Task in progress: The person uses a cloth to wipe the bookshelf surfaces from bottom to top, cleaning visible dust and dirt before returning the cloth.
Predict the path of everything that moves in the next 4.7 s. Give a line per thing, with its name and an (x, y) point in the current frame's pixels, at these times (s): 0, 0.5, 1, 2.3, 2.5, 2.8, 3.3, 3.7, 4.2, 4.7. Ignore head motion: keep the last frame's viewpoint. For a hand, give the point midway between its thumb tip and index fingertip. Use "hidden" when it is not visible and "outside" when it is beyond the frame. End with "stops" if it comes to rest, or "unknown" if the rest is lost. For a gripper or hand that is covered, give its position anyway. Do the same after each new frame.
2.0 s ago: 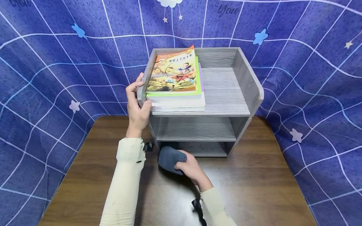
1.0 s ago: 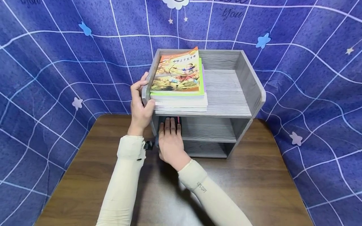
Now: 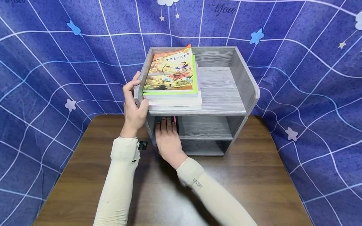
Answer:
folded dark gray cloth: (166, 127) (173, 128) (192, 128) (219, 128) (214, 127) (175, 127) (163, 127) stops
right hand: (155, 130) (163, 130) (183, 131) (211, 133) (203, 133) (170, 133) (154, 130) (154, 130) stops

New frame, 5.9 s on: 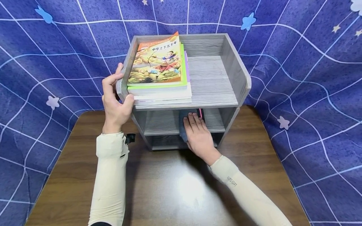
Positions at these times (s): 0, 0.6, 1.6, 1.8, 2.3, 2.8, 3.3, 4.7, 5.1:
folded dark gray cloth: (191, 122) (207, 121) (210, 121) (210, 121) (207, 121) (172, 120) (144, 121) (146, 120) (143, 120)
left hand: (121, 86) (121, 86) (121, 86) (121, 86) (122, 85) (123, 83) (119, 82) (122, 80) (122, 79)
right hand: (183, 128) (197, 125) (199, 125) (201, 123) (200, 121) (168, 116) (141, 117) (144, 116) (140, 116)

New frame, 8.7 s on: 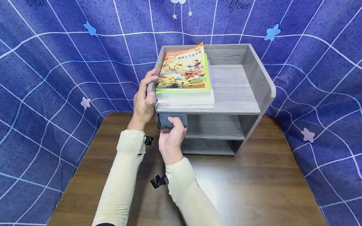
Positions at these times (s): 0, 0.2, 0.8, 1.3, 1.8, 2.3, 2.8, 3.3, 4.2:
folded dark gray cloth: (171, 121) (172, 121) (186, 122) (214, 122) (242, 122) (240, 122) (195, 122) (173, 120) (172, 119)
right hand: (168, 114) (168, 115) (182, 117) (212, 116) (239, 112) (235, 115) (190, 120) (165, 113) (165, 112)

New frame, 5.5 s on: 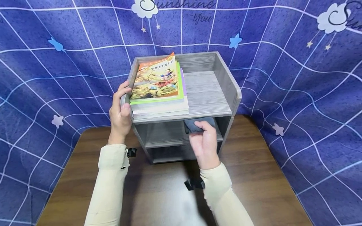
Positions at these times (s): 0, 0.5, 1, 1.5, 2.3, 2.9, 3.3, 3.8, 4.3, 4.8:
folded dark gray cloth: (199, 125) (218, 124) (205, 126) (194, 133) (199, 133) (199, 133) (198, 131) (204, 130) (221, 128) (226, 126)
left hand: (126, 95) (126, 96) (126, 95) (126, 95) (124, 95) (205, 143) (197, 139) (204, 133) (217, 127) (222, 124)
right hand: (194, 120) (213, 117) (196, 127) (188, 134) (227, 85) stops

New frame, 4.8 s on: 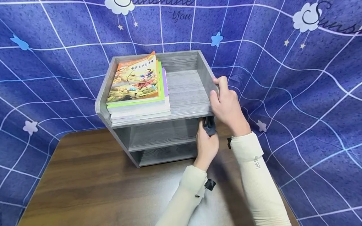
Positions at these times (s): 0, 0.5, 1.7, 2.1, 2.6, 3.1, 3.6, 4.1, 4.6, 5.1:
folded dark gray cloth: (209, 126) (207, 126) (207, 125) (205, 126) (204, 128) (204, 127) (207, 124) (201, 130) (182, 79) (197, 90)
left hand: (206, 124) (203, 124) (207, 122) (203, 123) (201, 128) (202, 126) (205, 121) (195, 129) (178, 91) (204, 100)

